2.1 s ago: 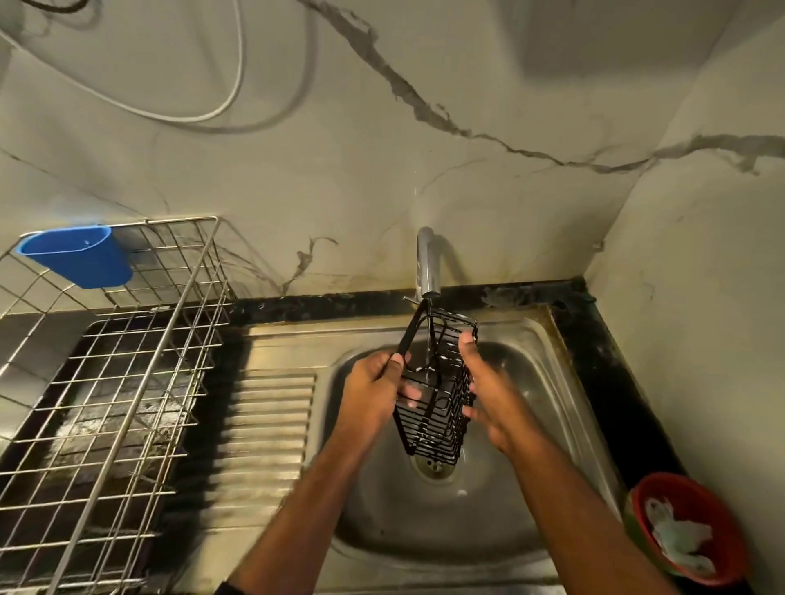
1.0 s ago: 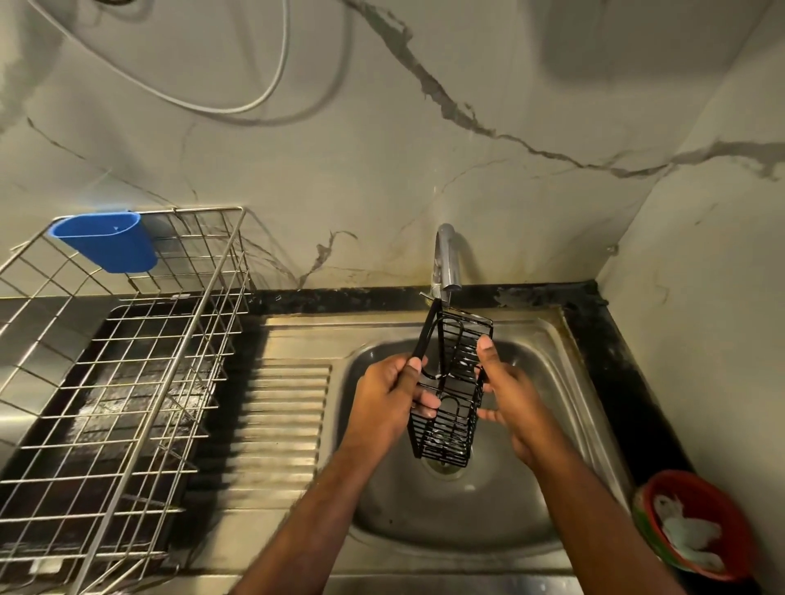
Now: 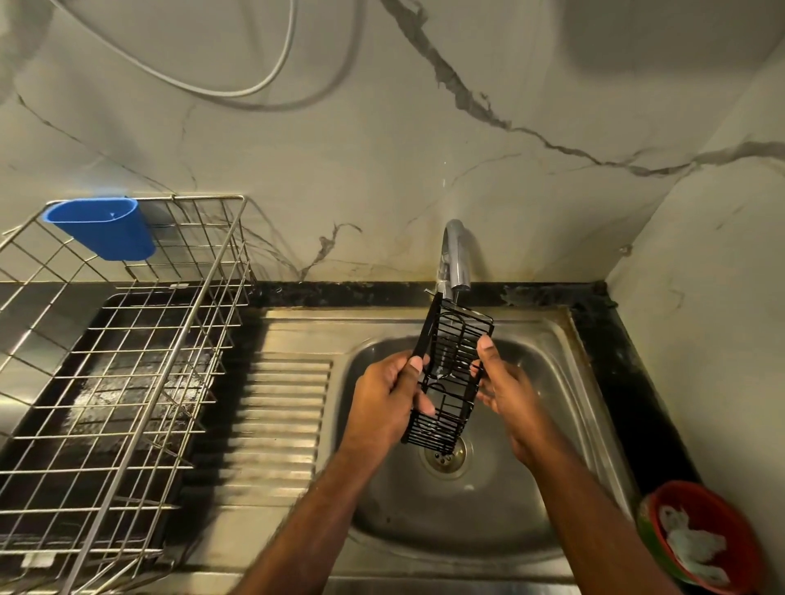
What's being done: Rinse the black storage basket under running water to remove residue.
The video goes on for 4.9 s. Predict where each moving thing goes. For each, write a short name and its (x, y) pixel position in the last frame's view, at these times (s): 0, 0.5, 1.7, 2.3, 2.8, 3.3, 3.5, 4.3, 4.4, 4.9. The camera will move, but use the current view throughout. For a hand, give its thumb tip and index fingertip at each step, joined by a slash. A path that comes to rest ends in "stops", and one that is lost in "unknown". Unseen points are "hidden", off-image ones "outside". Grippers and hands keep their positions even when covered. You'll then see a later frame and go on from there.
black wire storage basket: (448, 375) (443, 372) (442, 367) (435, 360) (432, 362) (432, 356) stops
left hand: (418, 358)/(433, 355) (412, 356)/(428, 351) (411, 353)/(427, 352) (401, 353)/(417, 347) (396, 356)/(413, 352) (399, 351)/(415, 344) (396, 350)/(411, 343) (390, 351)/(406, 340) stops
right hand: (483, 342)/(463, 358) (477, 337)/(459, 358) (475, 339)/(463, 359) (469, 336)/(454, 355) (464, 338)/(451, 356) (463, 332)/(450, 358) (460, 330)/(448, 357) (453, 330)/(444, 356) (455, 329)/(445, 355) (459, 335)/(446, 360)

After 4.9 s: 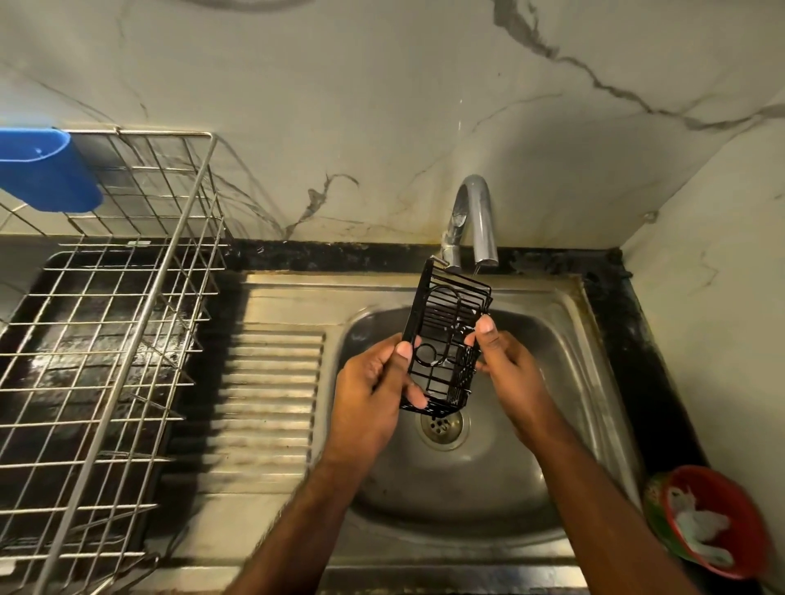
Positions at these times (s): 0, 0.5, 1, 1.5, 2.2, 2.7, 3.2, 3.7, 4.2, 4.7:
black wire storage basket: (445, 339) (449, 335) (436, 340) (439, 338) (441, 334) (453, 334) (458, 345) (470, 363) (476, 353) (472, 357)
left hand: (406, 342)/(426, 331) (414, 340)/(434, 326) (405, 349)/(423, 334) (414, 348)/(432, 331) (417, 347)/(431, 328) (433, 351)/(452, 365) (427, 300)/(439, 295) (439, 309)/(451, 310) (446, 306)/(459, 309) (438, 305)/(448, 305)
right hand: (487, 320)/(462, 343) (489, 317)/(466, 338) (474, 315)/(450, 337) (478, 309)/(453, 329) (479, 302)/(454, 325) (495, 293)/(463, 322) (490, 294)/(455, 315) (519, 334)/(496, 321) (551, 335)/(514, 328) (546, 334)/(513, 320)

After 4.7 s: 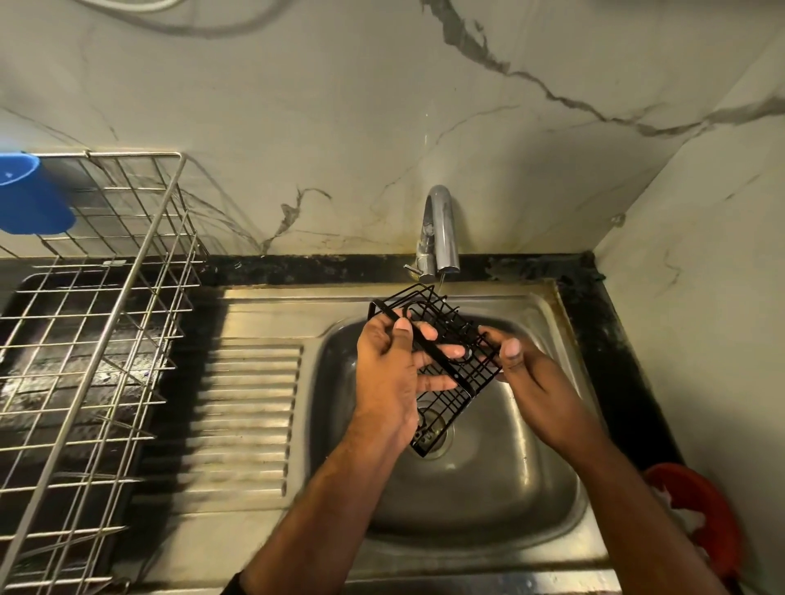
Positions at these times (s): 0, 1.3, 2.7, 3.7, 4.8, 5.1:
black wire storage basket: (438, 363) (439, 352) (451, 371) (452, 384) (436, 379) (445, 367)
left hand: (402, 313)/(414, 313) (413, 318)/(426, 315) (411, 337)/(429, 339) (413, 328)/(432, 329) (377, 346)/(382, 336) (385, 340)/(396, 335)
right hand: (507, 338)/(479, 325) (459, 390)/(484, 317) (491, 351)/(516, 290) (500, 337)/(505, 353) (496, 305)/(498, 332) (506, 300)/(508, 327)

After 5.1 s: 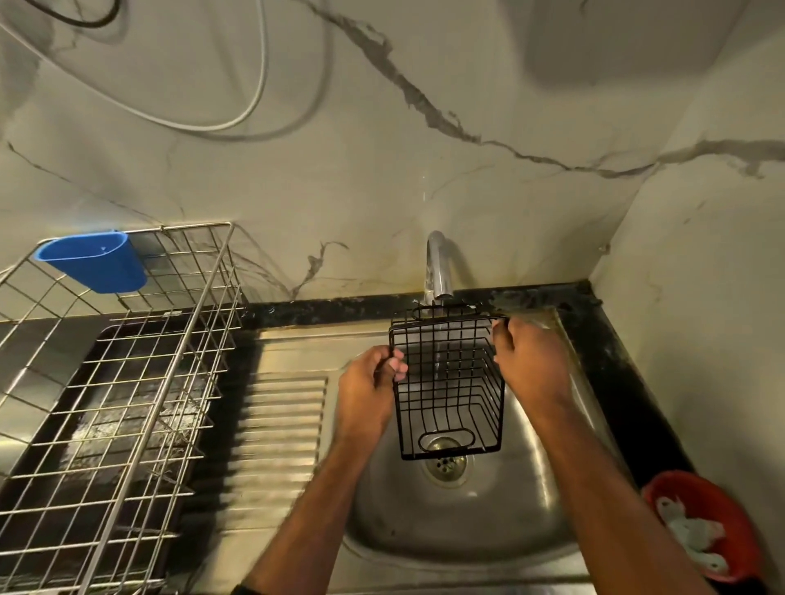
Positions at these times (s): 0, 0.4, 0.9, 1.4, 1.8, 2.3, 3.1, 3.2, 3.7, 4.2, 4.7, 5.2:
black wire storage basket: (448, 382) (439, 373) (437, 372) (427, 375) (424, 377) (421, 379) (415, 375) (414, 375) (406, 375) (409, 373) (410, 377) (418, 388)
left hand: (395, 360)/(403, 354) (383, 359)/(392, 353) (383, 362)/(391, 355) (372, 363)/(382, 355) (372, 364)/(380, 358) (367, 366)/(375, 359) (363, 370)/(371, 363) (362, 370)/(370, 362) (362, 370)/(367, 363) (366, 376)/(372, 366) (372, 386)/(376, 375) (375, 389)/(379, 377)
right hand: (496, 320)/(502, 344) (484, 317)/(492, 336) (485, 323)/(488, 335) (477, 326)/(478, 333) (474, 326)/(475, 333) (469, 324)/(473, 334) (462, 323)/(464, 329) (463, 322)/(464, 329) (455, 317)/(453, 322) (457, 316)/(455, 317) (459, 322)/(457, 315) (468, 321)/(466, 318)

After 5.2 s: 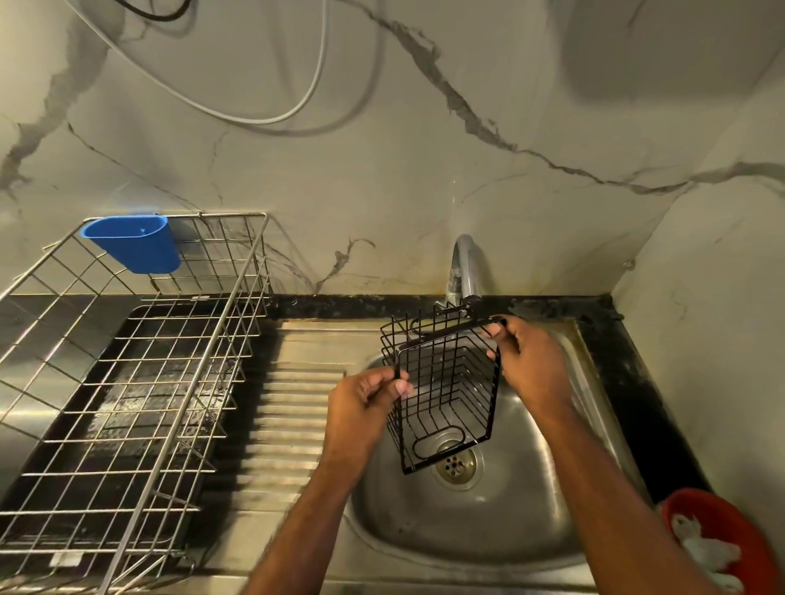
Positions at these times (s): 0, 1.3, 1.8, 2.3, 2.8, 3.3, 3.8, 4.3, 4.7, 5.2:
black wire storage basket: (442, 385) (436, 376) (437, 375) (442, 371) (445, 364) (443, 362) (440, 357) (445, 365) (445, 371) (439, 373)
left hand: (400, 383)/(405, 371) (410, 400)/(413, 385) (413, 405)/(412, 390) (432, 414)/(435, 397) (438, 416)/(431, 401) (439, 417)/(434, 401) (429, 405)/(432, 392) (415, 379)/(395, 358) (420, 381)/(416, 367) (413, 383)/(410, 379)
right hand: (494, 324)/(492, 321) (496, 331)/(492, 320) (496, 331)/(490, 316) (499, 327)/(490, 307) (503, 327)/(491, 306) (501, 326)/(488, 307) (493, 319)/(481, 303) (492, 318)/(483, 301) (484, 316)/(480, 303) (469, 314)/(465, 301)

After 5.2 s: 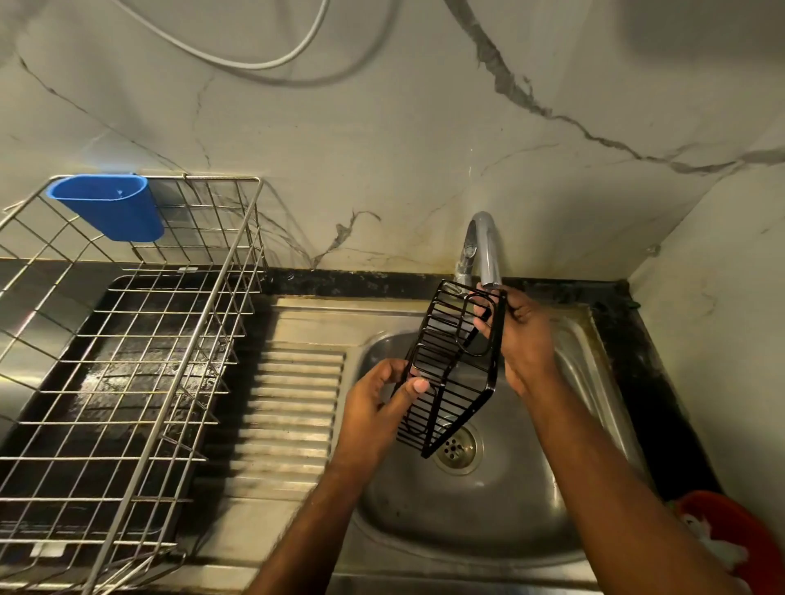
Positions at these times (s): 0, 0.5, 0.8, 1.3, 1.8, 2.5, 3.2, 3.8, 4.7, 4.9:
black wire storage basket: (451, 367) (451, 373) (447, 381) (463, 435) (481, 415) (469, 401) (465, 396) (470, 391) (478, 414) (473, 411)
left hand: (424, 379)/(419, 373) (426, 387)/(420, 386) (420, 379)/(418, 378) (411, 343)/(430, 370) (412, 355)/(437, 391) (418, 360)/(434, 383) (409, 357)/(411, 361) (419, 363)/(419, 356) (422, 376)/(425, 377) (417, 375)/(422, 377)
right hand: (485, 302)/(482, 288) (484, 300)/(474, 286) (490, 307)/(482, 291) (524, 334)/(520, 331) (522, 324)/(507, 313) (511, 333)/(508, 319) (515, 333)/(515, 311) (520, 331)/(520, 307) (533, 351)/(535, 326) (525, 351)/(529, 324)

